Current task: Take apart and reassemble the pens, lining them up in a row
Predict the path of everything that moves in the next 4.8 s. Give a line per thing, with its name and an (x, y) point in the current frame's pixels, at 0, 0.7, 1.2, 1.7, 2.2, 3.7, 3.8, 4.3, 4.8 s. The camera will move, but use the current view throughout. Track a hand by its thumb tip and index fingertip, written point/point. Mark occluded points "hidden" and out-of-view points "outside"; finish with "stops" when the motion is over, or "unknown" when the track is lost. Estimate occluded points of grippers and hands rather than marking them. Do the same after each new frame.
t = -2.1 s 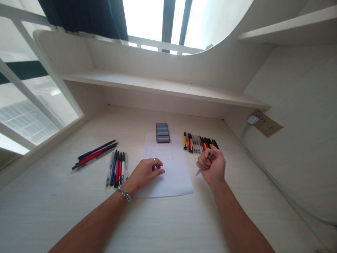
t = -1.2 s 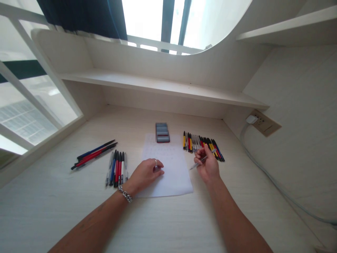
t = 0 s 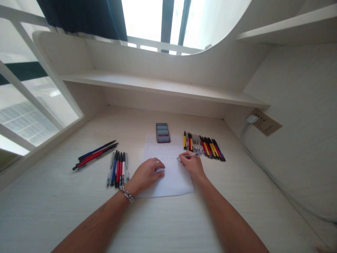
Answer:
clear white pen: (190, 156) (190, 156) (188, 159) (176, 163) (169, 165) (224, 150) stops
left hand: (163, 173)/(165, 170) (163, 172)/(165, 170) (167, 169)/(168, 163) (166, 167)/(166, 168) (162, 163)/(163, 160) (161, 168)/(163, 165) (159, 165)/(161, 162) (99, 154)/(97, 153) (97, 157)/(94, 157)
right hand: (182, 155)/(180, 157) (182, 156)/(181, 158) (183, 154)/(178, 159) (192, 149)/(186, 155) (181, 168)/(176, 168) (218, 149)/(218, 148) (200, 154)/(198, 153) (176, 171)/(174, 171) (177, 170)/(174, 171)

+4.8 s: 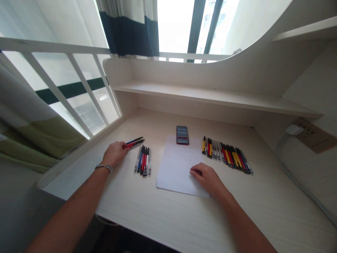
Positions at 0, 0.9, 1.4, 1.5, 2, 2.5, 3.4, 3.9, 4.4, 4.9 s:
red pen (barrel): (126, 147) (177, 157) (183, 162) stops
black pen grip tip: (139, 142) (185, 156) (192, 164) stops
left hand: (129, 148)/(127, 148) (174, 157)/(174, 158) (181, 164)/(182, 162) (180, 164)/(182, 161) (176, 165)/(178, 159) (176, 165)/(178, 160) (180, 162)/(180, 162) stops
right hand: (193, 171)/(191, 171) (202, 163)/(199, 164) (201, 163)/(198, 164) (200, 163)/(197, 163) (194, 164)/(191, 161) (192, 165)/(190, 162) (193, 160)/(192, 166) (194, 161)/(192, 161) (194, 161)/(191, 164) (192, 164)/(192, 162)

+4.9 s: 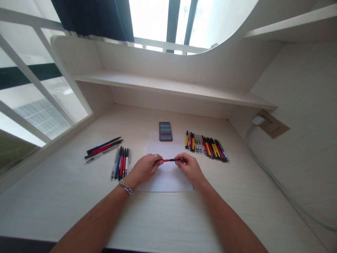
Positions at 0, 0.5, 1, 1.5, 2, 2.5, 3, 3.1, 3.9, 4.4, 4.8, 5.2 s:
red pen (barrel): (165, 161) (166, 162) (164, 163) (157, 164) (152, 158) (152, 158) (153, 159) (153, 160) (152, 160) (152, 158) (153, 158) (161, 163)
black pen grip tip: (174, 160) (175, 162) (171, 163) (178, 160) (181, 154) (169, 151) stops
thin ink refill: hidden hidden hidden (167, 161) (162, 156) (160, 155) (162, 157) (162, 158) (162, 158) (170, 155) (169, 158) (167, 159)
left hand: (163, 162)/(164, 162) (162, 163)/(167, 159) (161, 165)/(170, 162) (163, 162)/(165, 164) (157, 158)/(158, 159) (156, 157)/(157, 158) (158, 158)/(159, 160) (158, 159)/(159, 161) (157, 159)/(159, 161) (156, 158)/(159, 156) (156, 159)/(159, 155) (165, 166)/(166, 167)
right hand: (176, 161)/(176, 158) (175, 164)/(173, 160) (174, 161)/(172, 164) (177, 162)/(176, 158) (183, 156)/(181, 154) (171, 152)/(169, 150) (169, 158)/(165, 156) (170, 158)/(166, 158) (173, 154)/(169, 154) (178, 156)/(175, 156) (177, 157)/(175, 157) (166, 158)/(162, 163)

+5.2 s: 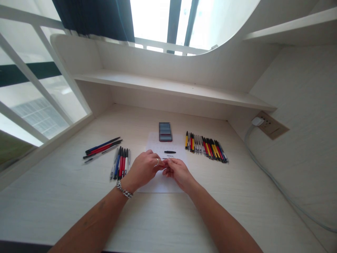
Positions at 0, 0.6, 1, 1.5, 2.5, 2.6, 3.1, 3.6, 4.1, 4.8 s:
red pen (barrel): (161, 164) (158, 162) (158, 159) (160, 161) (169, 167) (170, 166) (170, 168) (170, 163) (165, 156) (168, 162)
left hand: (165, 166)/(166, 168) (158, 163)/(162, 161) (159, 160)/(162, 160) (160, 162)/(162, 161) (165, 167)/(167, 167) (166, 168)/(168, 167) (160, 159)/(161, 159) (167, 165)/(170, 164) (164, 160)/(165, 161) (163, 164)/(168, 162)
right hand: (166, 158)/(162, 163) (167, 163)/(164, 160) (175, 161)/(169, 158) (172, 162)/(167, 158) (178, 166)/(175, 166) (178, 166)/(175, 166) (181, 166)/(178, 163) (178, 163)/(174, 160) (174, 162)/(171, 162) (176, 161)/(172, 161)

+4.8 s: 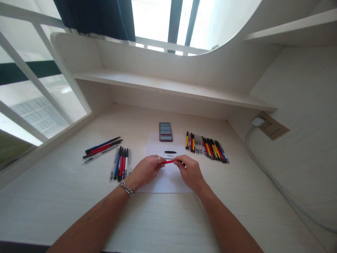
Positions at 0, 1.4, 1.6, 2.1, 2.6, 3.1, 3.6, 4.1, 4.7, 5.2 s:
red pen (barrel): (168, 162) (162, 154) (163, 157) (166, 162) (166, 161) (161, 154) (161, 156) (162, 158) (164, 160) (161, 157)
thin ink refill: (170, 159) (177, 155) (176, 157) (175, 161) (175, 161) (171, 149) (171, 153) (173, 155) (173, 159) (171, 155)
small pen spring: (171, 156) (171, 156) (171, 156) (171, 156) (171, 156) (171, 156) (178, 152) (181, 154) (176, 159) (174, 155)
left hand: (164, 164)/(168, 163) (159, 157)/(162, 157) (160, 159)/(163, 158) (162, 163)/(167, 163) (162, 162)/(166, 161) (158, 157)/(161, 157) (158, 158)/(160, 158) (158, 159)/(161, 159) (160, 161)/(162, 161) (157, 159)/(160, 158)
right hand: (176, 161)/(173, 161) (186, 157)/(182, 157) (186, 158)/(181, 157) (180, 159)/(177, 157) (179, 160)/(178, 154) (175, 158)/(173, 156) (184, 154)/(181, 153) (188, 156)/(184, 155) (182, 159)/(178, 159) (180, 154)/(176, 152)

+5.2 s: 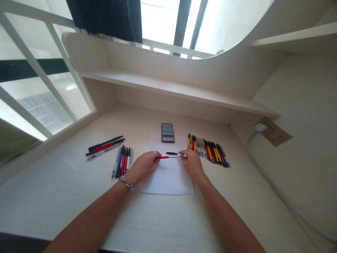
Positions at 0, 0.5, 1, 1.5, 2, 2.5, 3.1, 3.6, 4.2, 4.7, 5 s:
red pen (barrel): (163, 157) (161, 156) (163, 157) (163, 158) (165, 160) (168, 163) stops
black pen grip tip: (172, 153) (183, 152) (186, 158) (186, 158) (181, 161) (178, 162) (178, 161) (177, 163) stops
left hand: (159, 159)/(161, 159) (158, 158)/(160, 158) (159, 159)/(161, 159) (159, 159)/(161, 160) (161, 161)/(164, 161) (164, 164)/(168, 164) (164, 162)/(167, 162) (165, 163)/(169, 163) stops
right hand: (182, 156)/(178, 153) (186, 154)/(184, 153) (191, 160)/(188, 157) (190, 160)/(188, 158) (185, 162)/(183, 160) (182, 164)/(179, 163) (181, 162)/(178, 160) (181, 162)/(178, 161) (180, 164)/(177, 162) stops

